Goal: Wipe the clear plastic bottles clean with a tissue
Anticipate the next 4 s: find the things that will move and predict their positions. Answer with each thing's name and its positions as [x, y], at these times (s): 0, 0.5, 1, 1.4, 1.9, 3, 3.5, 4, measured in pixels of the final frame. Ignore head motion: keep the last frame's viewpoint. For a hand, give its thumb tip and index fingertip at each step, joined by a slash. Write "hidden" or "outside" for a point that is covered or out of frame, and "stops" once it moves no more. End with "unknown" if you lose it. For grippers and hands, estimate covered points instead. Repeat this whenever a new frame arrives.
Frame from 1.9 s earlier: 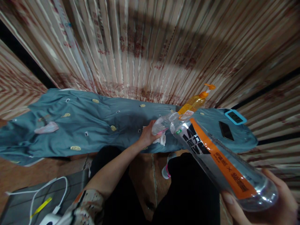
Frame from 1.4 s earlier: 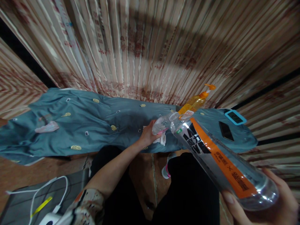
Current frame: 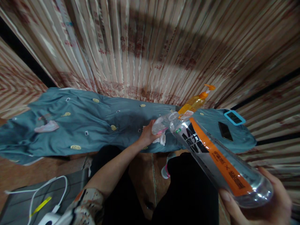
right hand: [217, 186]/[270, 171] [217, 187]/[269, 171] [215, 187]/[265, 170] [215, 187]/[263, 170] [214, 186]/[264, 171] [214, 186]/[266, 170] [214, 186]/[265, 170] [212, 187]/[264, 172]

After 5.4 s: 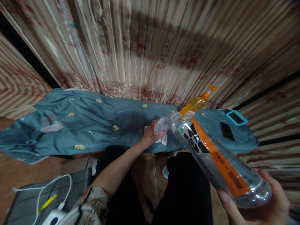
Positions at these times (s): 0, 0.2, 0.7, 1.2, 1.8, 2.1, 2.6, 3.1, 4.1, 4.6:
right hand: [216, 187]/[266, 174] [215, 186]/[265, 172] [214, 187]/[265, 172] [216, 191]/[264, 173] [219, 188]/[260, 171] [220, 188]/[257, 171] [222, 189]/[260, 172] [224, 186]/[264, 171] stops

